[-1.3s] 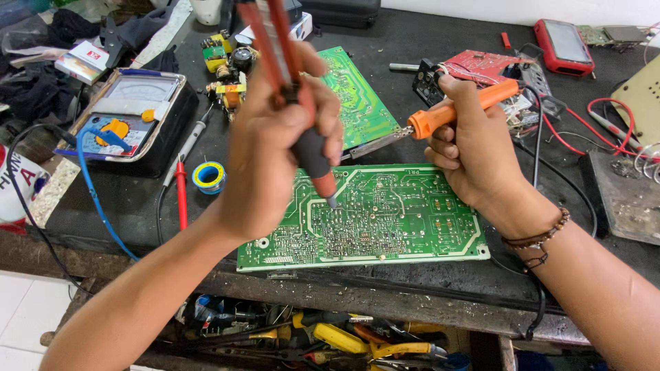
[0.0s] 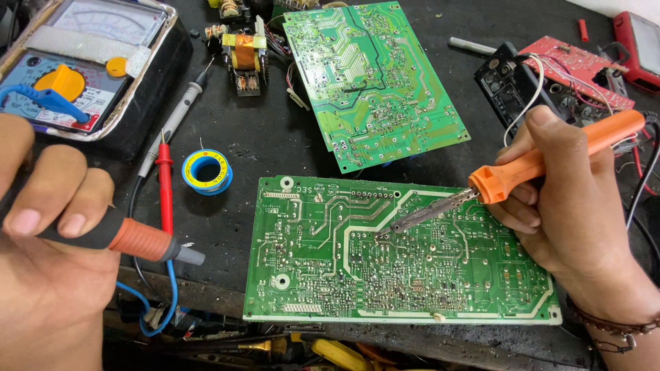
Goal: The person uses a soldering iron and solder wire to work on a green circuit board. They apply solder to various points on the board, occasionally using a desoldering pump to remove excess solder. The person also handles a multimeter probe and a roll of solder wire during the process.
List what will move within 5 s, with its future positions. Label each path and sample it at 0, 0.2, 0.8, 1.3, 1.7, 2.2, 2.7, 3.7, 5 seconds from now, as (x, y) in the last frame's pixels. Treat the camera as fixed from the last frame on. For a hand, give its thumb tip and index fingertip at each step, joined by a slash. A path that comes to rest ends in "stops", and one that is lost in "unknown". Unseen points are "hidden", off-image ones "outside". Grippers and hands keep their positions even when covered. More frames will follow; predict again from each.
orange soldering iron: (521, 171) (518, 171) (520, 170) (523, 172) (586, 156) (519, 266) (527, 233) (567, 161) (526, 179)
red and black desoldering pump: (67, 222) (50, 222) (175, 172) outside outside outside outside (293, 343) (311, 348)
blue and yellow solder wire spool: (207, 172) (207, 172) (223, 159) (245, 311) (246, 280) (408, 353) outside (359, 292) (380, 301)
red multimeter probe: (165, 188) (166, 214) (171, 224) (178, 239) stops
left hand: outside (101, 156)/(59, 129) (212, 176)/(188, 157) (199, 344)/(219, 326) (214, 317)/(203, 277) outside/(374, 345) outside/(371, 368) (309, 306)/(329, 289) (309, 296)/(342, 292)
right hand: (542, 112)/(509, 163) (539, 114)/(513, 162) (538, 116)/(519, 165) (536, 120)/(525, 175) outside/(581, 156) (468, 338)/(471, 305) (487, 285)/(509, 289) (587, 108)/(558, 156) (523, 128)/(510, 178)

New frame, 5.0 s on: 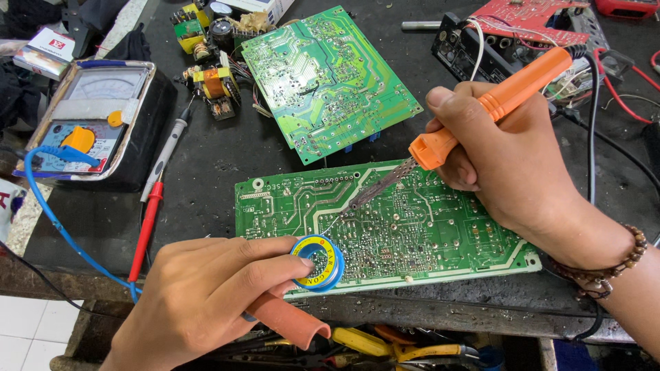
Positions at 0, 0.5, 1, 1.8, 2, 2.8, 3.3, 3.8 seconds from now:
red and black desoldering pump: (278, 315) (284, 311) (287, 311) (240, 331) (200, 316) (75, 207) (166, 363) (222, 362)
blue and yellow solder wire spool: (317, 263) (320, 262) (321, 262) (300, 269) (255, 244) (216, 199) stops
left hand: (277, 275)/(298, 265) (262, 269)/(300, 263) (267, 268)/(303, 263) (264, 284)/(279, 268) (228, 266)/(240, 249) (106, 248)/(75, 184) outside/(177, 293) outside
right hand: (436, 91)/(439, 139) (431, 91)/(434, 142) (433, 89)/(436, 143) (430, 91)/(466, 148) (429, 92)/(450, 145) (430, 97)/(474, 151) (433, 102)/(474, 149) (435, 92)/(457, 150)

